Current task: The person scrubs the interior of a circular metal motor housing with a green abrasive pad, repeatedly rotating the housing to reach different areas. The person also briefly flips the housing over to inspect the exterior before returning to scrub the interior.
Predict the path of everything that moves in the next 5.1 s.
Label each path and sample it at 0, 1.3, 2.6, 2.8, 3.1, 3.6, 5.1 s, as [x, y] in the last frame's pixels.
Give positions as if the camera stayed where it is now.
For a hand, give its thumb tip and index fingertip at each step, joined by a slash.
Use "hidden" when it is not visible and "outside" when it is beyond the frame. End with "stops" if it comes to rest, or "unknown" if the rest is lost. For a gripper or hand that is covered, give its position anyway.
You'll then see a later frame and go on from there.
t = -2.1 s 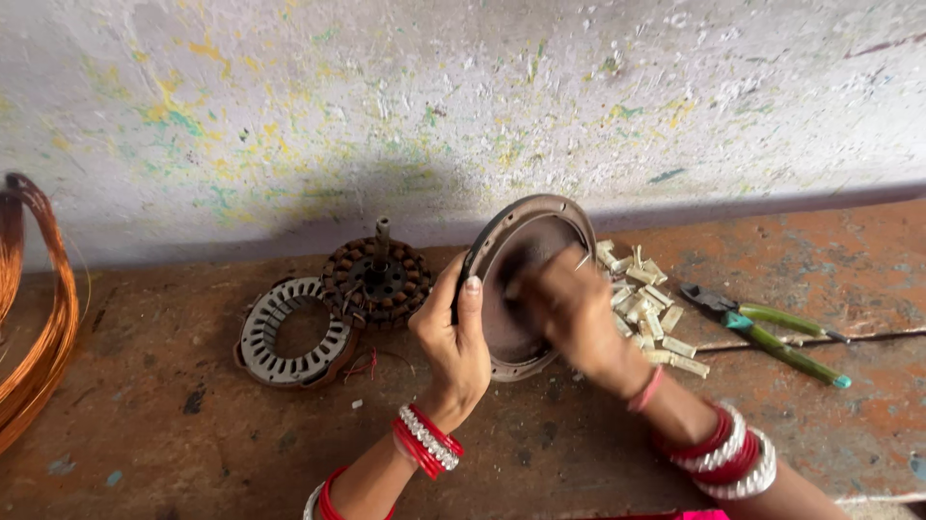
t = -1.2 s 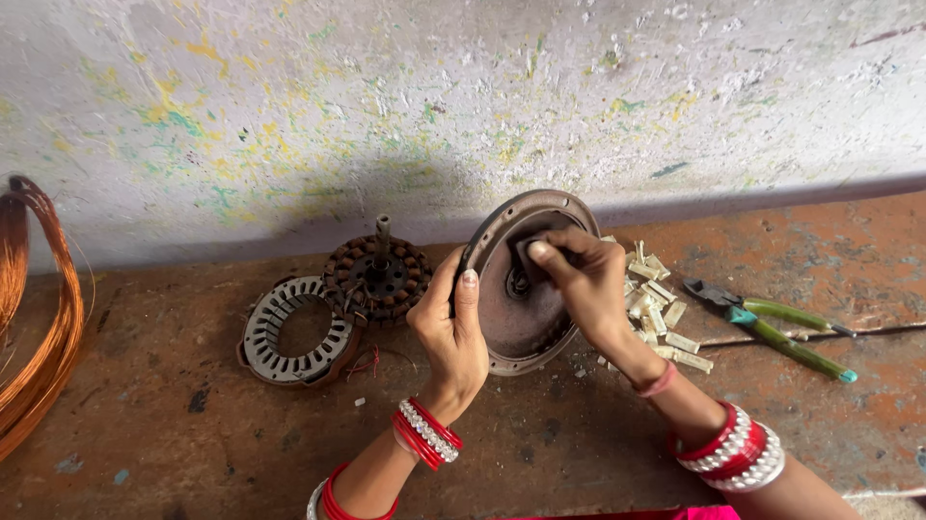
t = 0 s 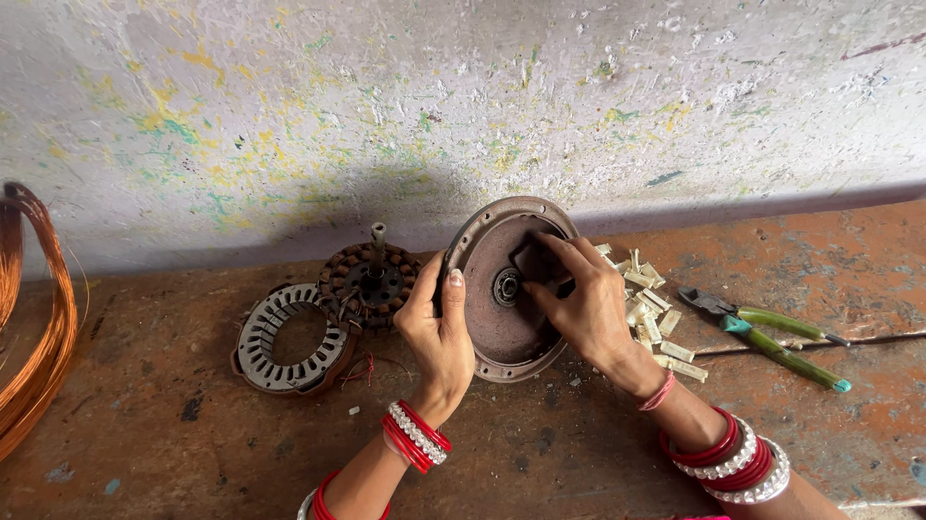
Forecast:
small dark abrasive pad: [534, 260] [540, 270] [526, 283] [533, 265] [547, 255] [551, 256] [515, 267]
right hand: [531, 291]/[540, 233] [560, 253]/[564, 237] [525, 306]/[522, 279] [544, 288]/[540, 262] [566, 262]/[538, 239] [566, 263]/[542, 237] [528, 287]/[515, 258]

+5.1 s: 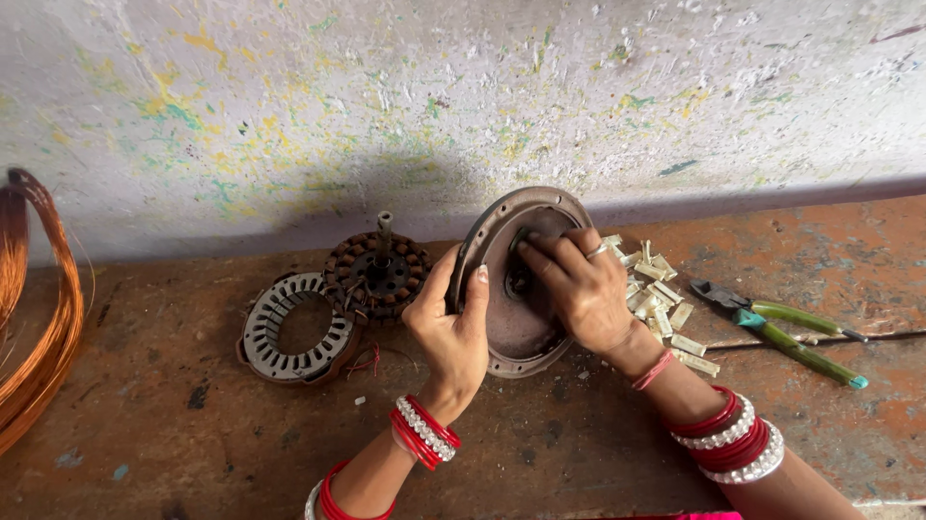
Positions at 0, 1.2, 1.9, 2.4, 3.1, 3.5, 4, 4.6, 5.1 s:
small dark abrasive pad: [522, 257] [508, 266] [505, 290] [503, 308] [512, 304] [510, 319] [523, 271] [537, 280] [550, 262]
right hand: [535, 277]/[523, 248] [523, 291]/[493, 264] [521, 328]/[494, 299] [528, 323]/[502, 302] [531, 314]/[507, 299] [526, 330]/[503, 309] [538, 286]/[535, 278] [546, 290]/[542, 267] [563, 263]/[556, 254]

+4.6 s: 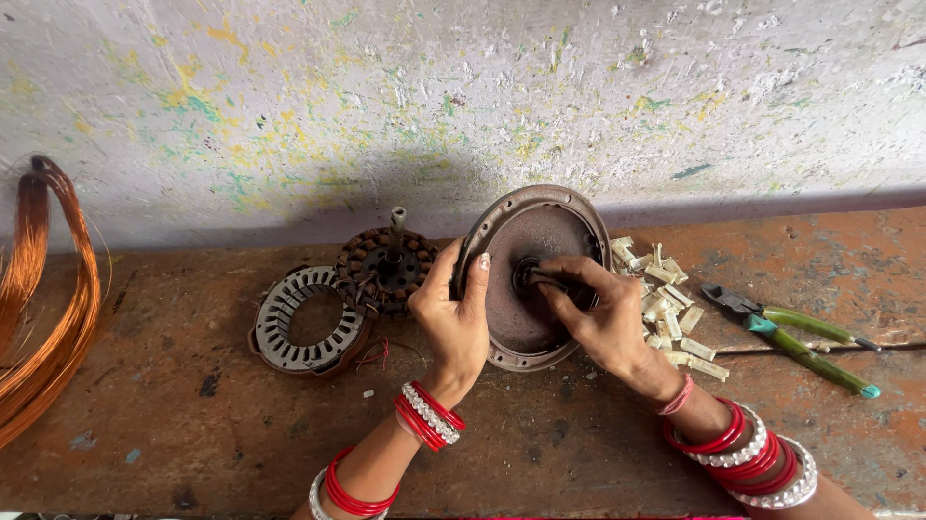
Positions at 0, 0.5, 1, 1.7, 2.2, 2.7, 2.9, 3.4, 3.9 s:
small dark abrasive pad: [546, 280] [559, 263] [563, 257] [550, 285] [548, 292] [543, 302] [543, 310] [515, 326] [513, 278]
right hand: [555, 290]/[551, 267] [572, 264]/[565, 255] [567, 261]/[566, 253] [561, 283]/[554, 271] [564, 283]/[554, 279] [548, 311]/[537, 299] [554, 313]/[543, 304] [528, 321]/[519, 314] [527, 289]/[524, 278]

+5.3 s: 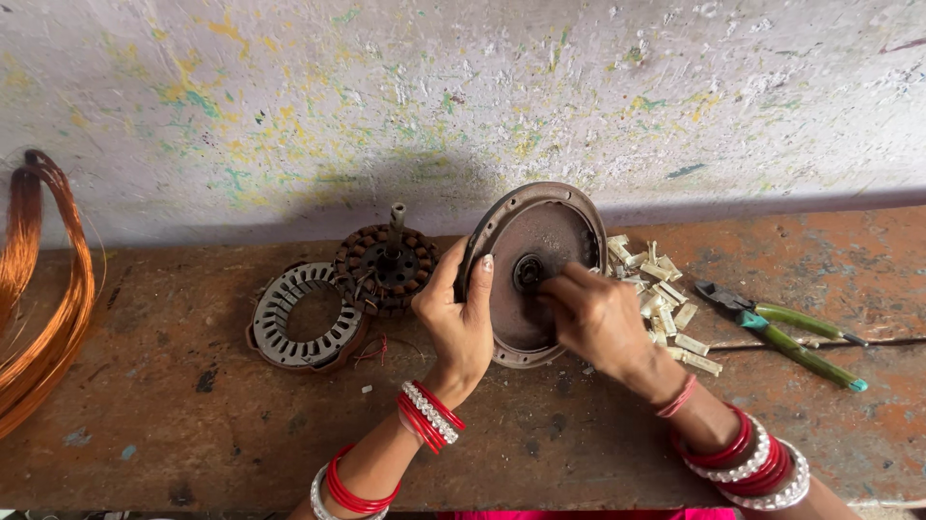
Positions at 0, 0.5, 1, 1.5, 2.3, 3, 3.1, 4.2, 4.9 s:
small dark abrasive pad: [538, 290] [531, 294] [553, 277] [565, 265] [559, 272] [553, 265] [558, 266] [574, 237] [555, 253]
copper-wound stator with shaft: [386, 267] [386, 267] [386, 267] [386, 267] [386, 267] [277, 512] hidden hidden hidden
left hand: [484, 260]/[478, 232] [479, 257]/[475, 234] [483, 260]/[477, 234] [485, 254]/[477, 233] [412, 222]/[381, 202] [174, 460]/[170, 458] [188, 467]/[180, 463] [361, 410]/[345, 389] [470, 219]/[460, 232]
right hand: [556, 290]/[545, 292] [555, 290]/[537, 290] [571, 271]/[558, 278] [573, 264]/[564, 255] [567, 278]/[560, 266] [557, 273]/[552, 257] [560, 272]/[554, 256] [571, 244]/[571, 219] [555, 265]/[558, 251]

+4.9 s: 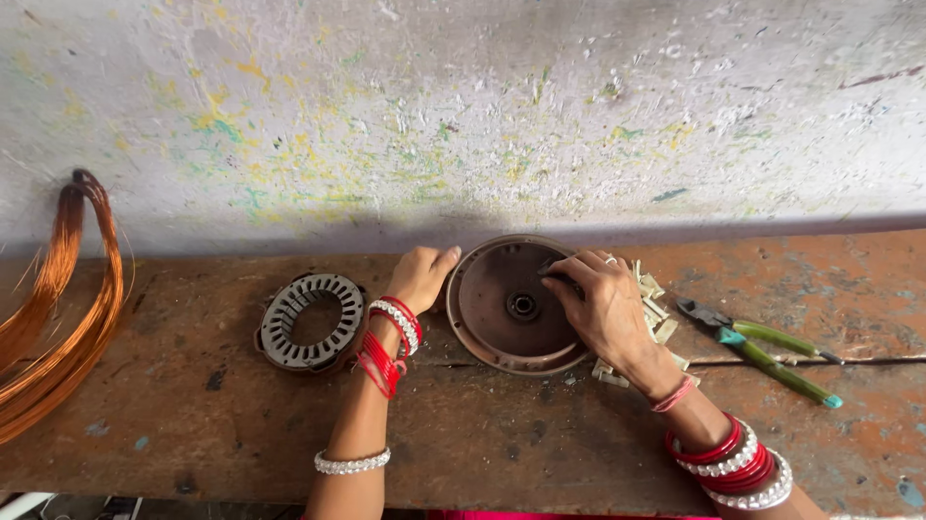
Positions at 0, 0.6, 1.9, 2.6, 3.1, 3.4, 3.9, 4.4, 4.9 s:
round metal motor housing: [522, 303] [522, 303] [513, 267] [509, 268] [508, 268] [507, 269] [533, 276] [514, 267] [495, 247]
small dark abrasive pad: [550, 272] [559, 261] [518, 308] [522, 303] [501, 315] [536, 296] [618, 225] [586, 242] [528, 263]
left hand: [470, 239]/[461, 250] [452, 247]/[431, 285] [484, 243]/[474, 218] [475, 242]/[463, 216] [474, 243]/[460, 216] [475, 246]/[460, 219] [493, 253]/[481, 224] [481, 250]/[446, 197] [479, 255]/[458, 234]
right hand: [550, 284]/[552, 269] [563, 272]/[561, 258] [543, 318]/[512, 297] [556, 309]/[516, 288] [536, 325]/[506, 309] [550, 298]/[541, 286] [635, 228]/[619, 231] [602, 239]/[587, 239] [549, 270]/[538, 274]

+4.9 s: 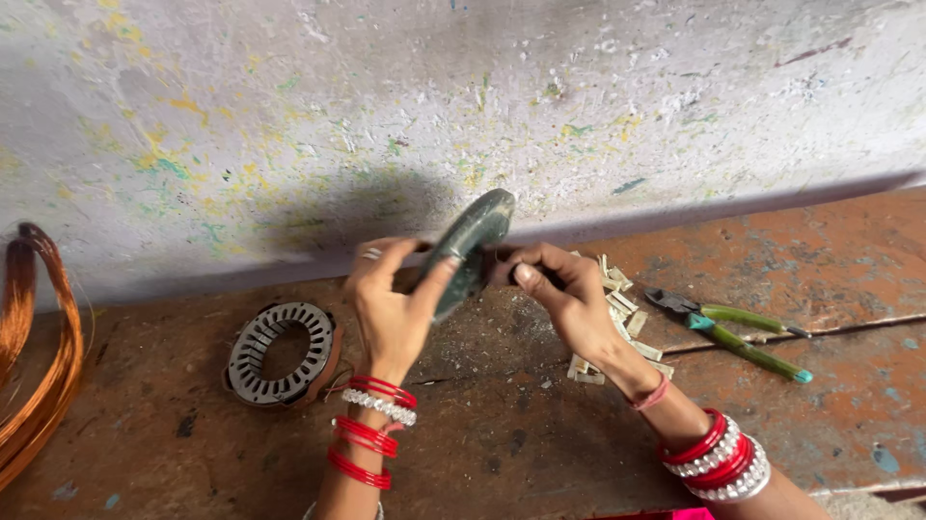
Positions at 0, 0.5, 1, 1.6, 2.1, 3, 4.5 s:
round metal motor housing: [464, 256] [447, 250] [470, 271] [461, 280] [443, 312] [486, 314] [489, 288]
small dark abrasive pad: [501, 267] [516, 252] [529, 255] [520, 278] [548, 285] [511, 277] [509, 289]
left hand: [449, 266]/[426, 246] [366, 238]/[387, 250] [390, 248]/[409, 258] [362, 260]/[389, 280] [375, 266]/[379, 257] [447, 295]/[447, 269] [453, 304]/[453, 249]
right hand: [521, 272]/[511, 277] [533, 251]/[522, 258] [547, 254]/[539, 259] [538, 273]/[534, 274] [564, 281]/[556, 275] [527, 284]/[517, 277] [515, 308]/[509, 275]

